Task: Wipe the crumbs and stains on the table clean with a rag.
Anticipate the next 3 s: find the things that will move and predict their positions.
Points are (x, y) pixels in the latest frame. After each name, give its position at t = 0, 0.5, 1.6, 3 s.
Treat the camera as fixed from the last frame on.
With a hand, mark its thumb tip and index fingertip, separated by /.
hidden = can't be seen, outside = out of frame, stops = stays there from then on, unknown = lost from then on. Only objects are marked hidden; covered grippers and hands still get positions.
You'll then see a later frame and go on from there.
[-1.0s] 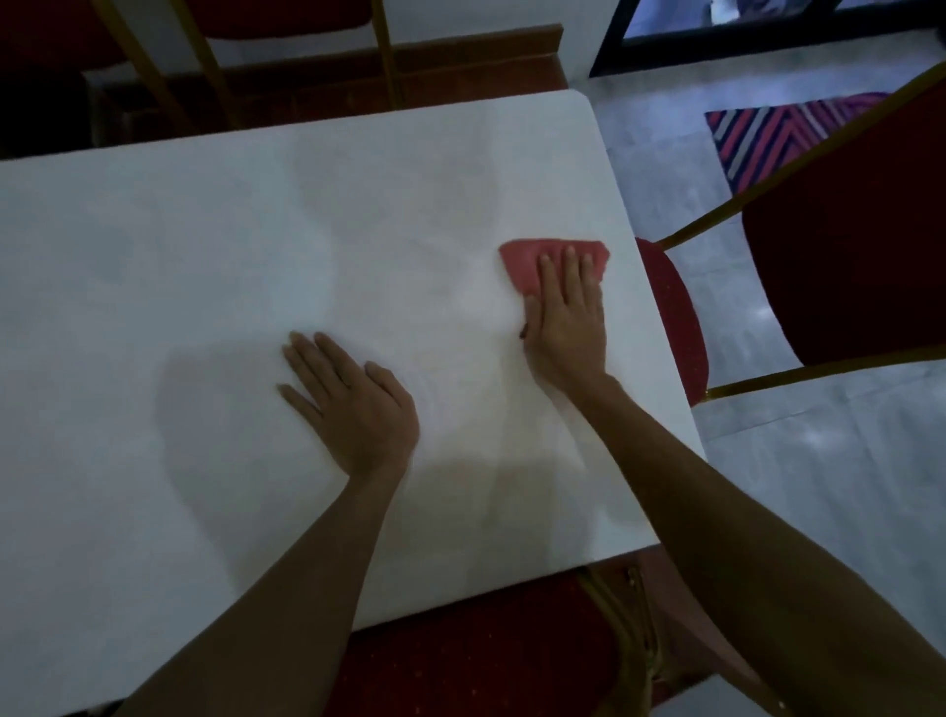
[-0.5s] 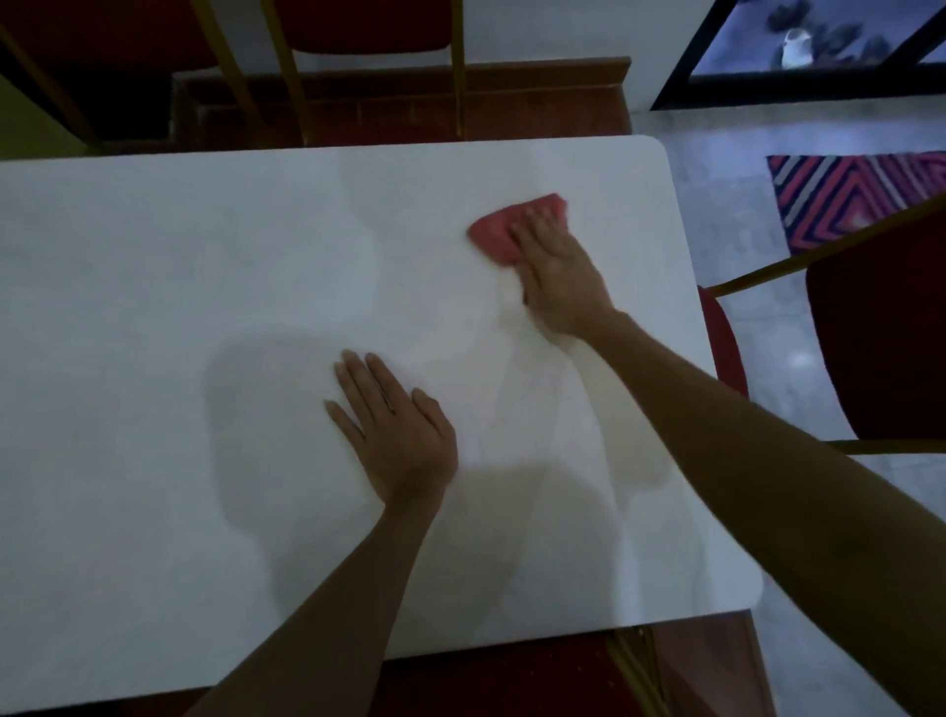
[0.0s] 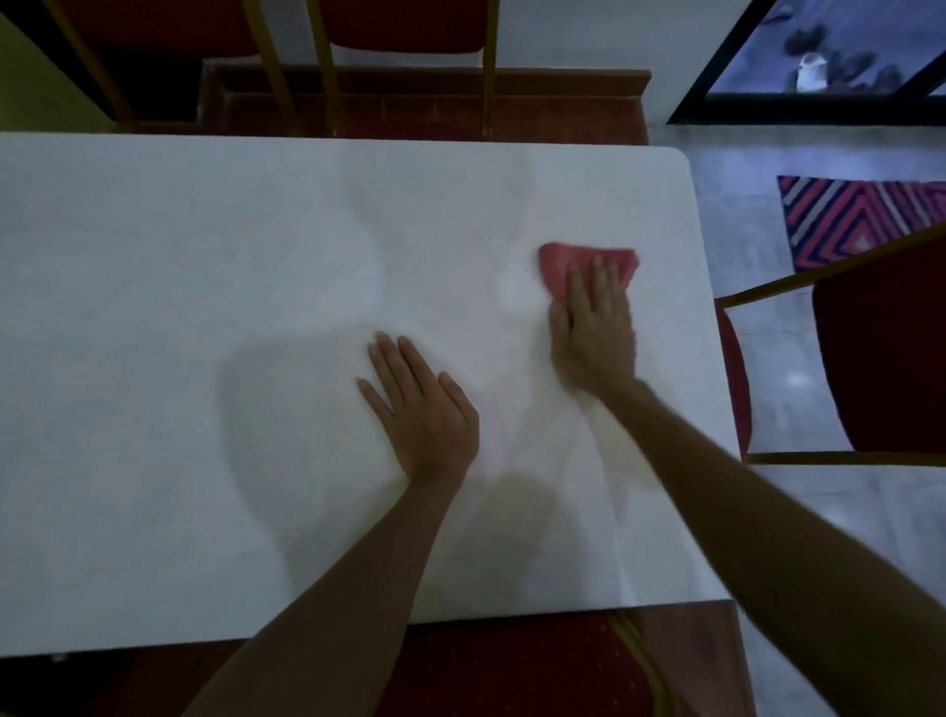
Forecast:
pink rag: (587, 273) (417, 429) (149, 605) (449, 561)
left hand: (438, 379)/(396, 348) (336, 488)/(329, 439) (117, 591)/(116, 589) (404, 550)/(409, 564)
right hand: (560, 305)/(580, 271) (402, 479)/(408, 430) (155, 578)/(156, 558) (462, 495)/(459, 459)

